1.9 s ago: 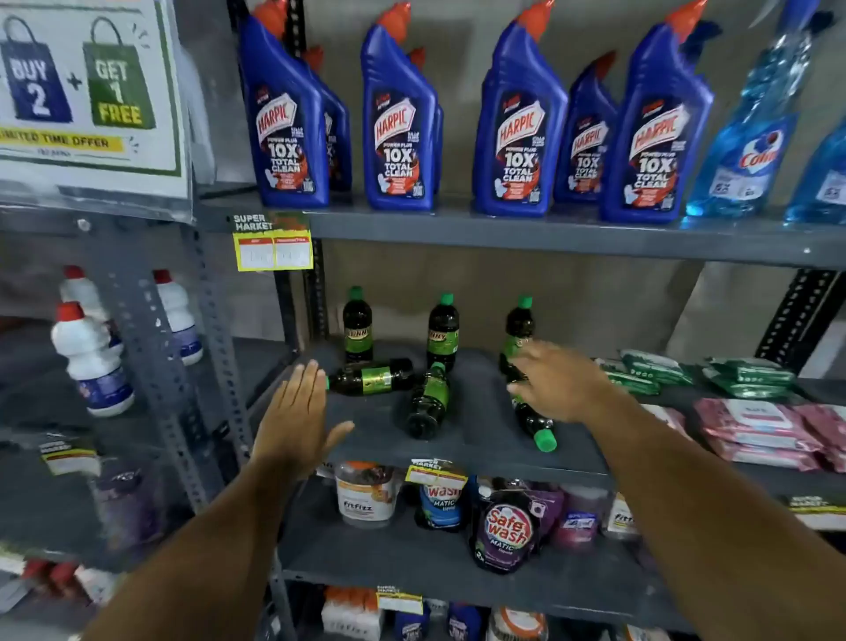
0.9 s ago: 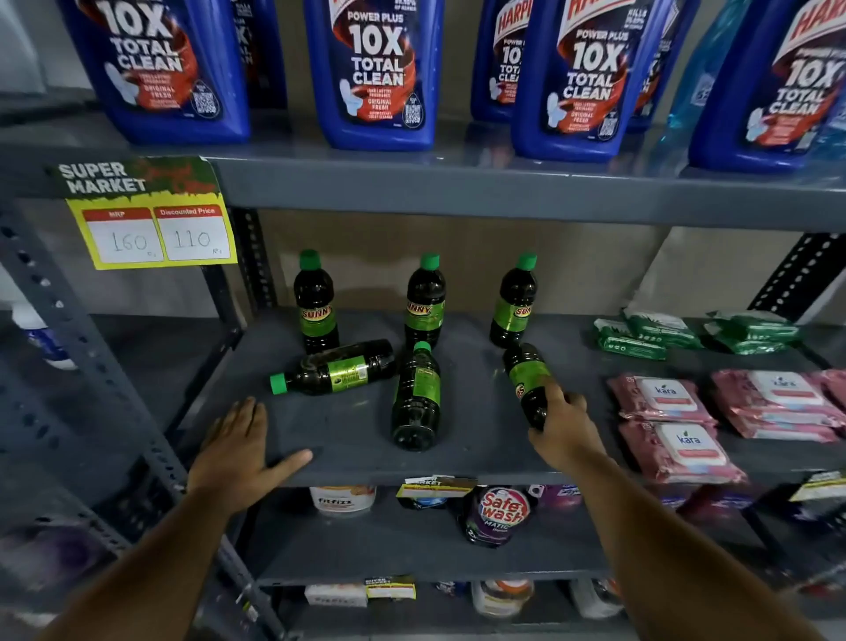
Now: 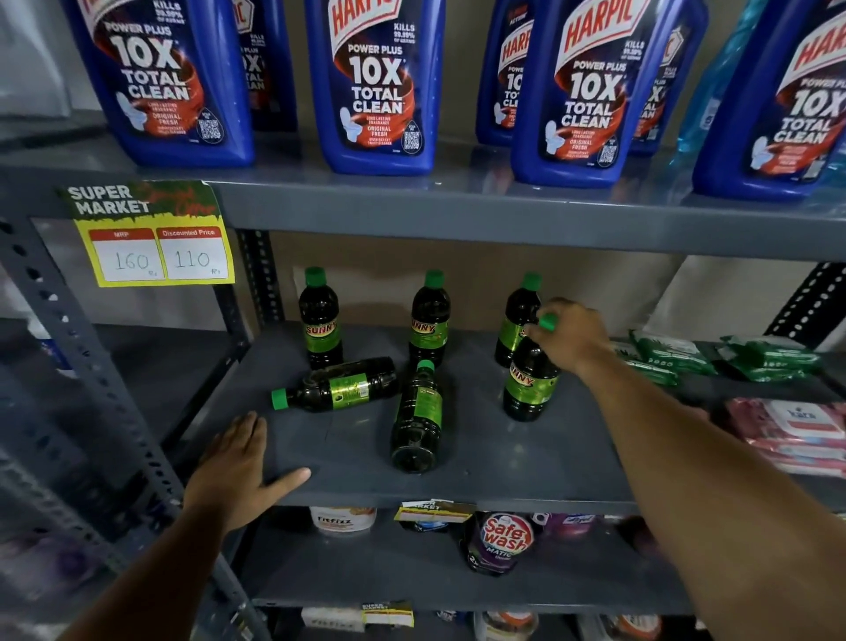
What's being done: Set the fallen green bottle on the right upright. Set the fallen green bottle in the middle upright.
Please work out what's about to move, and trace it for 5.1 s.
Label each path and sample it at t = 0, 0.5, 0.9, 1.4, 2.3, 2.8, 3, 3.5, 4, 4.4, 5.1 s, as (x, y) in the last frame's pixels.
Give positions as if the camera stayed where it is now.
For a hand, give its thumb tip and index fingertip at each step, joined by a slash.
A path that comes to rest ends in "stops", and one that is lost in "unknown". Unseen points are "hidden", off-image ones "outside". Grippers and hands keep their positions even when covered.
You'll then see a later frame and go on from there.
dark bottle with green cap and label: (419, 419) (419, 419) (419, 419) (419, 419) (419, 420) (431, 373) stops
right hand: (528, 328)/(537, 316) (512, 349)/(561, 310) (522, 388)/(541, 366) (520, 408)/(532, 389) (395, 406)/(420, 403) (408, 393)/(441, 353) (411, 401)/(437, 354) (418, 412)/(444, 372) (419, 420)/(438, 376) (407, 415)/(445, 380) (359, 391)/(339, 349)

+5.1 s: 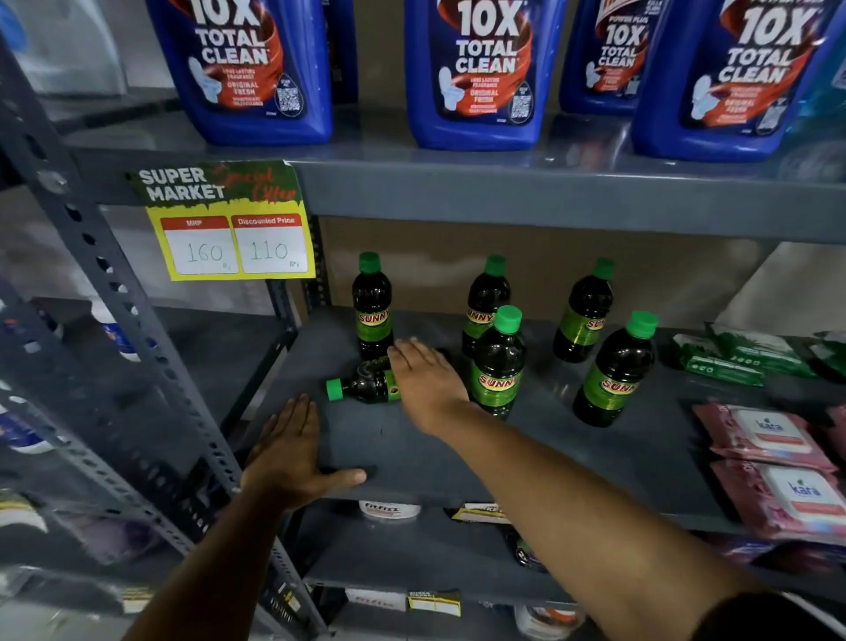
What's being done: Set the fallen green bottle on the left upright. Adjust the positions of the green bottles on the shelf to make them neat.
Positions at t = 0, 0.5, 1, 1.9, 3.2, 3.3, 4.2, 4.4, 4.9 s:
dark bottle with green cap and label: (498, 366) (498, 366) (498, 366) (498, 366) (498, 366) (498, 366) (501, 404) (499, 409) (498, 414)
dark bottle with green cap and label: (382, 382) (379, 381) (375, 356) (374, 359) (364, 405) stops
left hand: (361, 468)/(309, 395) (363, 482)/(310, 393) (364, 488)/(310, 393) (363, 484)/(310, 392) (366, 490)/(311, 392) stops
right hand: (415, 384)/(394, 339) (402, 387)/(382, 350) (366, 381)/(379, 346) (362, 405)/(380, 364) (431, 432)/(472, 398) (461, 414)/(515, 383) (469, 451)/(502, 415) (464, 460)/(499, 414) (576, 395)/(626, 378)

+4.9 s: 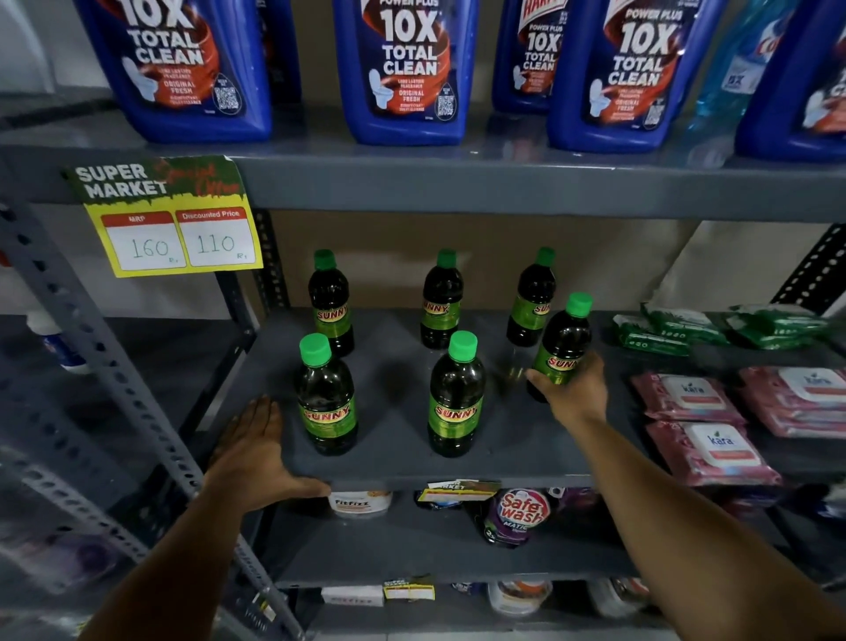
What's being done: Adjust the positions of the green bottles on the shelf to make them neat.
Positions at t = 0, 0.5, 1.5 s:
dark bottle with green cap and label: (560, 350) (565, 379) (569, 395)
right hand: (527, 374)/(570, 356) (531, 412)/(566, 387) (525, 427)/(576, 392)

